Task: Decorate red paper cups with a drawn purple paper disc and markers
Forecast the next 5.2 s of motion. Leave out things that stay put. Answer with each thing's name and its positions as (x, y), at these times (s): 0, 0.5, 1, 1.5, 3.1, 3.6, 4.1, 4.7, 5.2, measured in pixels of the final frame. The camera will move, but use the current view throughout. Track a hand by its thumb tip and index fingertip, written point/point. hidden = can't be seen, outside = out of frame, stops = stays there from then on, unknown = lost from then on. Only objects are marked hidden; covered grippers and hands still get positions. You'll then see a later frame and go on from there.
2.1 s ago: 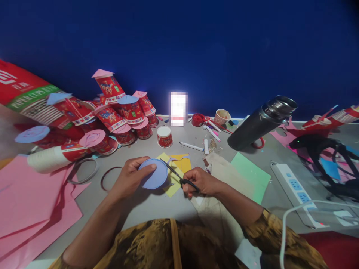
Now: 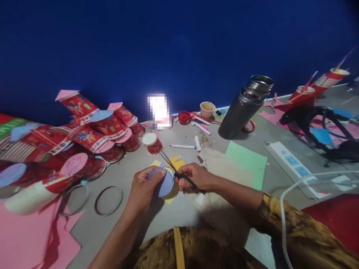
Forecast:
purple paper disc: (163, 182) (156, 183) (155, 184) (154, 185) (179, 158) (185, 146) (177, 168) (159, 160) (159, 165)
black-handled scissors: (176, 173) (175, 180) (175, 182) (175, 181) (195, 151) (200, 142) (189, 159) (185, 154) (185, 155)
left hand: (168, 171)/(165, 175) (162, 171)/(159, 175) (161, 172)/(159, 177) (161, 171)/(157, 176) (148, 199)/(149, 185) (179, 160)/(180, 163) (150, 198)/(146, 175) (165, 161)/(164, 159) (163, 165)/(163, 164)
right hand: (174, 188)/(179, 184) (175, 195)/(182, 191) (175, 198)/(182, 192) (175, 198)/(182, 191) (185, 160)/(189, 155) (188, 150)/(194, 147) (181, 171)/(186, 162) (185, 159)/(190, 158) (189, 159)/(192, 161)

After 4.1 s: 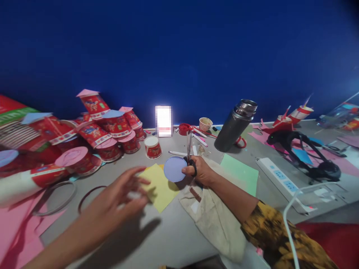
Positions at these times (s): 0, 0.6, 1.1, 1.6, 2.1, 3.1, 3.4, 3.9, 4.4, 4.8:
purple paper disc: (176, 169) (158, 160) (158, 165) (161, 166) (167, 167) (174, 178) (174, 180) (173, 178) stops
black-handled scissors: (188, 157) (184, 158) (182, 160) (181, 165) (180, 170) (171, 168) stops
left hand: (147, 192)/(145, 172) (165, 161)/(163, 161) (163, 164)/(161, 165) (164, 168)/(167, 166) (167, 169)/(169, 170) (168, 164)/(177, 174) (174, 174)/(176, 175) (174, 173)/(174, 173) (176, 178)/(174, 172) (177, 179)/(173, 172)
right hand: (180, 171)/(184, 165) (182, 165)/(187, 165) (185, 166)/(189, 168) (190, 170)/(191, 170) (183, 166)/(182, 162) (182, 176)/(174, 178) (178, 179)/(173, 184) (176, 176)/(173, 172) stops

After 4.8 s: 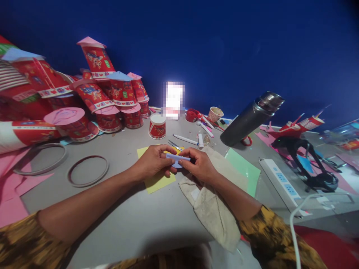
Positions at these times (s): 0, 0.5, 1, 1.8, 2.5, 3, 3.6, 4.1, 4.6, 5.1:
purple paper disc: (178, 160) (178, 161) (179, 165) (180, 168) (180, 161) (177, 166) (180, 160) (178, 156) (172, 145) (156, 167)
left hand: (181, 162)/(176, 155) (181, 163)/(176, 154) (183, 165)/(181, 157) (178, 164)/(177, 170) (173, 158)/(173, 162) (172, 163)/(173, 165) (174, 158)/(179, 157) (180, 156)/(177, 158) (169, 145)/(173, 149) (132, 176)/(145, 171)
right hand: (180, 161)/(178, 158) (179, 162)/(178, 160) (179, 161)/(181, 167) (184, 165)/(180, 168) (187, 166)/(175, 159) (178, 162)/(179, 167) (184, 151)/(183, 156) (182, 158)/(185, 163) (185, 157)/(182, 153) (187, 157)/(186, 155)

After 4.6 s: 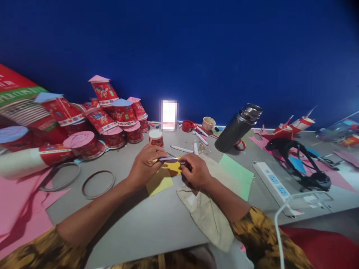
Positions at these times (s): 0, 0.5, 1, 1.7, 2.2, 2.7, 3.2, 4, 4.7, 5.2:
purple paper disc: (167, 159) (155, 178) (155, 178) (155, 178) (155, 181) (160, 165) (160, 167) (158, 161) (159, 168) (161, 164)
black-handled scissors: (175, 157) (181, 162) (185, 161) stops
left hand: (165, 158)/(170, 161) (135, 188)/(146, 183) (153, 183)/(151, 173) (151, 181)/(151, 173) (152, 181)/(150, 180) (159, 168)/(153, 170) (162, 174)/(160, 172) (154, 169)/(149, 166) (155, 170)/(158, 173) (161, 177)/(155, 168)
right hand: (182, 167)/(178, 164) (184, 166)/(183, 164) (189, 165)/(188, 163) (177, 174)/(178, 175) (164, 183)/(165, 179) (165, 171)/(164, 169) (165, 175)/(170, 177) (169, 164)/(171, 170) (170, 168)/(170, 172) (169, 172)/(168, 173)

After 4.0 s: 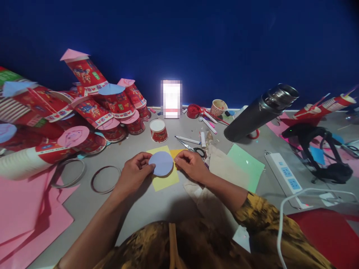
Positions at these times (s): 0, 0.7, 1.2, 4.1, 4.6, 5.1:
purple paper disc: (161, 164) (163, 171) (163, 167) stops
white marker with pink end: (209, 126) (209, 126) (209, 126) (208, 124) (207, 122) (201, 123)
left hand: (158, 165)/(153, 160) (159, 165)/(163, 166) (166, 170)/(160, 160) unknown
right hand: (174, 159)/(176, 164) (175, 161)/(175, 165) (174, 164)/(173, 165) (210, 131)/(210, 130) (210, 129)/(208, 128) (210, 125)/(204, 130)

